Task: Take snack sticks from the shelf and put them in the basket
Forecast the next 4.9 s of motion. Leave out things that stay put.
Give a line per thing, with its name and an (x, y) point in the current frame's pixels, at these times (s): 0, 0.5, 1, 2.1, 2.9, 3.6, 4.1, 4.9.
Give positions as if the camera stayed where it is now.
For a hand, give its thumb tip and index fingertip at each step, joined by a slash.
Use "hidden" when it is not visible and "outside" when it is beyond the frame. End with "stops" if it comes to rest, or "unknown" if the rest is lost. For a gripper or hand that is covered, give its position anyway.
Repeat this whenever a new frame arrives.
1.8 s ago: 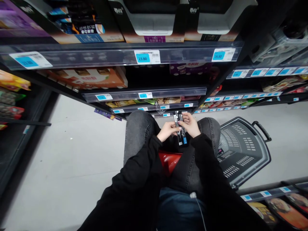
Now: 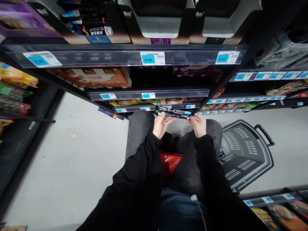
black and blue snack stick packet: (174, 113) (182, 114) (186, 122) (185, 130) (186, 125) (182, 123) (187, 124) (191, 123)
left hand: (165, 112)/(167, 116) (173, 119)/(172, 117) (180, 135)/(180, 133) (184, 141)/(184, 142) (187, 133)/(186, 134) (185, 130)/(184, 132) (188, 133)/(186, 133) (186, 137)/(187, 132)
right hand: (190, 116)/(191, 115) (198, 115)/(199, 112) (195, 115)/(196, 111) (188, 119)/(190, 118) (191, 117)/(194, 114) (185, 122)/(191, 113) (195, 114)/(194, 116) (206, 113)/(203, 118)

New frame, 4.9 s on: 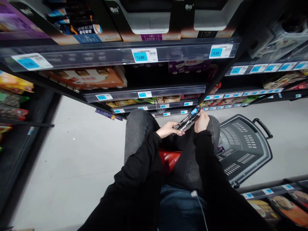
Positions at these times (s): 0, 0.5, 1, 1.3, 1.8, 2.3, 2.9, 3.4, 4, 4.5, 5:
black and blue snack stick packet: (188, 120) (182, 113) (187, 116) (186, 120) (186, 122) (184, 126) (185, 126) (186, 123) (183, 118) stops
left hand: (183, 134)/(184, 129) (170, 113)/(171, 117) (174, 119)/(177, 119) (179, 132)/(181, 123) (182, 132)/(179, 132) (182, 135)/(181, 136) (182, 133)/(182, 133) (182, 138)/(183, 133) (183, 133)/(182, 129) (181, 130)/(183, 128) (184, 130)/(184, 125)
right hand: (202, 109)/(200, 114) (201, 109)/(201, 110) (206, 108)/(202, 108) (194, 111)/(195, 107) (191, 112)/(193, 109) (190, 113)/(191, 111) (192, 111)/(192, 109) (193, 111)/(194, 108) (182, 117)/(183, 115) (186, 117)/(181, 110) (182, 116)/(183, 113)

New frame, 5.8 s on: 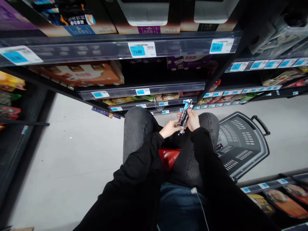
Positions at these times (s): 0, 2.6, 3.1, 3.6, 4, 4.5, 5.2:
black and blue snack stick packet: (184, 116) (83, 2) (186, 113) (185, 119) (186, 124) (186, 126) (187, 128)
left hand: (186, 129)/(185, 125) outside (186, 112)/(187, 108) (176, 120)/(172, 108) (176, 123)/(172, 116) (177, 127)/(179, 120) (178, 123)/(179, 122)

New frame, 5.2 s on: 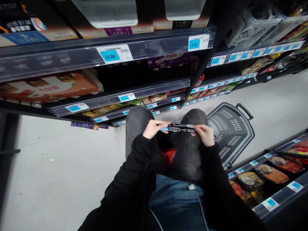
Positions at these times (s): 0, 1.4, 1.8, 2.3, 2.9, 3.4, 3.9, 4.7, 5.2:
black and blue snack stick packet: (178, 128) (178, 128) (179, 129) (174, 134) (172, 132) (172, 131) (173, 129) (161, 117) (157, 115)
left hand: (168, 126)/(170, 124) (170, 126)/(171, 124) (171, 128)/(172, 121) (176, 135)/(176, 134) (176, 132)/(175, 130) (176, 131)/(174, 131) (174, 131)/(172, 129) (158, 115)/(159, 113) (152, 113)/(153, 111)
right hand: (194, 127)/(193, 127) (194, 126)/(193, 129) (193, 127)/(196, 123) (179, 123)/(180, 117) (171, 118)/(171, 117) (169, 122)/(170, 121) (169, 120)/(169, 117) (167, 127)/(164, 121) (168, 123)/(169, 123)

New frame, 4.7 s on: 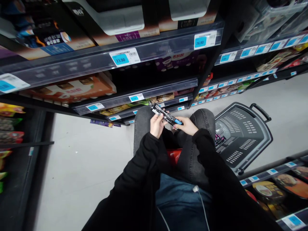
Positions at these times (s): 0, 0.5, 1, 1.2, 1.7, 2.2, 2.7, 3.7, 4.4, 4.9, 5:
black and blue snack stick packet: (167, 116) (163, 114) (170, 111) (172, 111) (180, 114) (180, 120) (180, 121) (184, 124) stops
left hand: (164, 114)/(165, 112) (158, 112)/(159, 110) (160, 114)/(159, 115) (163, 114)/(162, 114) (174, 123)/(172, 119) (181, 130)/(180, 129) (182, 129)/(179, 128) (185, 133)/(183, 131) (184, 137)/(185, 131) (183, 140)/(186, 131) (183, 140)/(186, 131)
right hand: (173, 126)/(170, 120) (174, 122)/(175, 122) (186, 111)/(186, 113) (188, 110)/(188, 112) (191, 110)/(194, 109) (184, 114)/(186, 109) (182, 116)/(185, 110) (193, 110)/(190, 114) (195, 108)/(192, 111) stops

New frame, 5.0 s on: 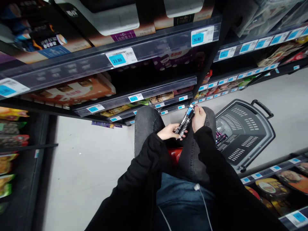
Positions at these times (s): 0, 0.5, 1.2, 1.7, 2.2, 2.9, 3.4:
black and blue snack stick packet: (184, 121) (186, 116) (183, 112) (183, 110) (184, 109) (186, 112) (188, 114)
left hand: (183, 139)/(185, 130) (179, 126)/(177, 120) (177, 123)/(174, 117) (178, 124)/(174, 117) (178, 123)/(174, 117) (179, 125)/(176, 119) (180, 128)/(178, 121)
right hand: (197, 106)/(193, 110) (200, 105)/(200, 108) (185, 113)/(195, 105) (177, 118)/(187, 105) (180, 114)/(184, 109) (191, 109)/(193, 110) unknown

